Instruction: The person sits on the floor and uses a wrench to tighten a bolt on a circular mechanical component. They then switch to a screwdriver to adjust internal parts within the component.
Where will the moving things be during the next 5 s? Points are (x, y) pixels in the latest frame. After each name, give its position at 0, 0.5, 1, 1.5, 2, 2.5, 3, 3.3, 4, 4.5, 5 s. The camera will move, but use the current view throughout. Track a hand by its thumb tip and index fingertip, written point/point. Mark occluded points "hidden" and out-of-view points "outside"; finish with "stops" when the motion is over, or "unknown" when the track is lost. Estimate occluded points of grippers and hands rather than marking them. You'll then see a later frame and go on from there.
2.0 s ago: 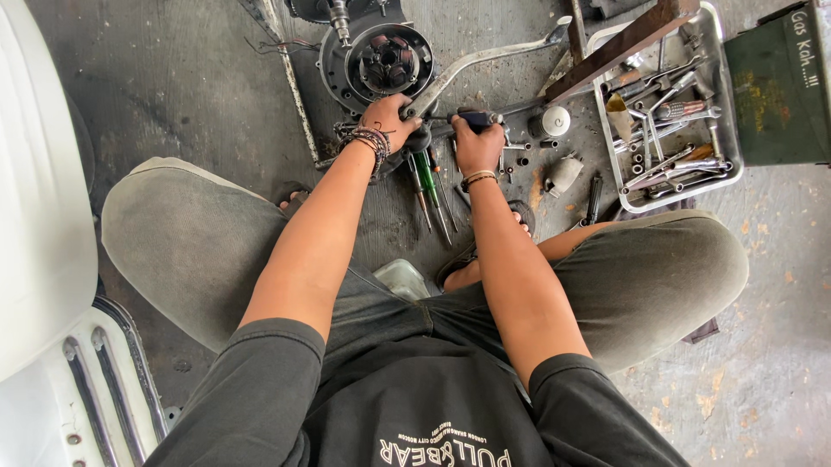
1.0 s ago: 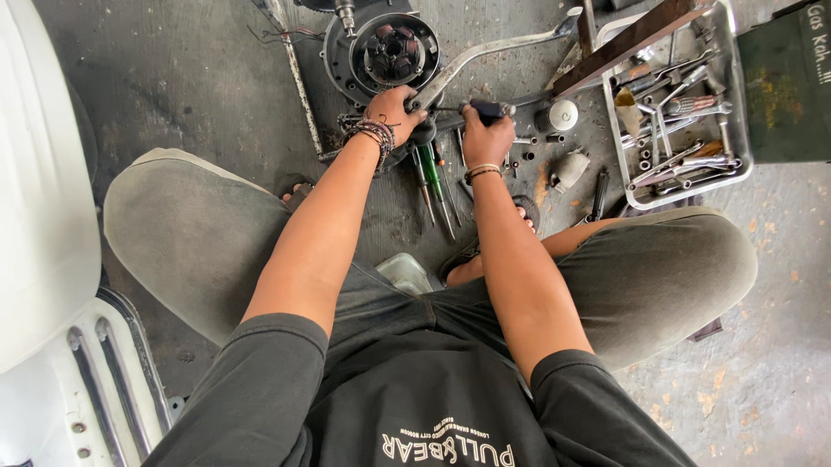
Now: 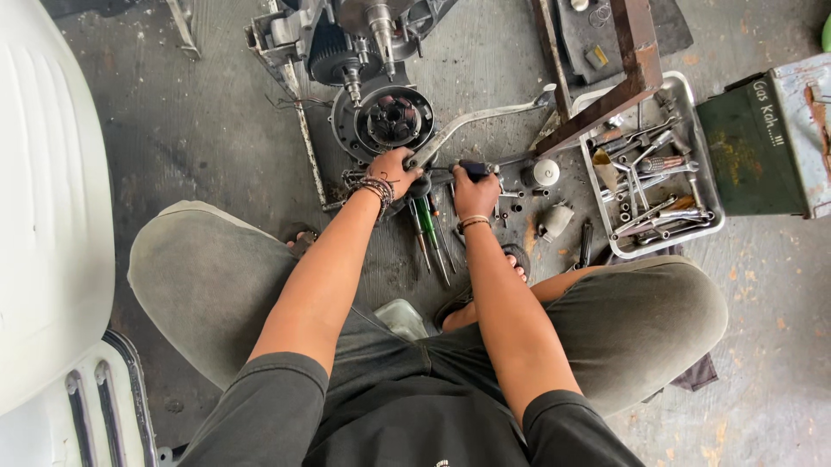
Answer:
dark blue-handled screwdriver: (470, 169) (471, 167) (470, 166) (469, 165) (465, 165) (464, 166) (461, 166) (463, 166) (443, 189) hidden hidden
right hand: (456, 169)/(463, 170) (457, 167)/(462, 168) (458, 166)/(464, 165) (454, 166)/(462, 168) (453, 167)/(460, 172) (454, 168)/(462, 172) (448, 167)/(455, 161) (446, 167)/(452, 154) (440, 199)/(438, 183) (441, 195)/(431, 183) (437, 196)/(427, 184)

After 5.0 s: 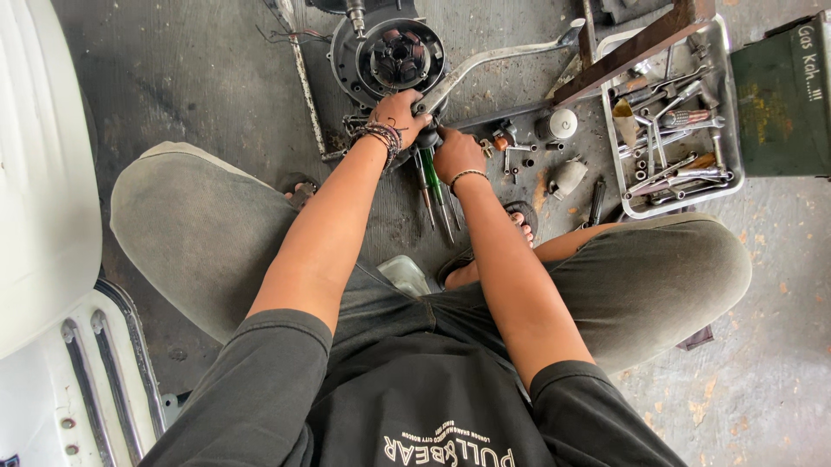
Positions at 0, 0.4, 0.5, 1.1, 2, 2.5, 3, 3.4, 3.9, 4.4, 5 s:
right hand: (443, 146)/(433, 133) (444, 145)/(437, 130) (443, 144)/(438, 130) (442, 145)/(435, 129) (451, 144)/(442, 130) (460, 142)/(442, 126) (457, 141)/(443, 127) (455, 146)/(440, 134) (451, 147)/(437, 140) (453, 150)/(435, 131) (447, 143)/(437, 130)

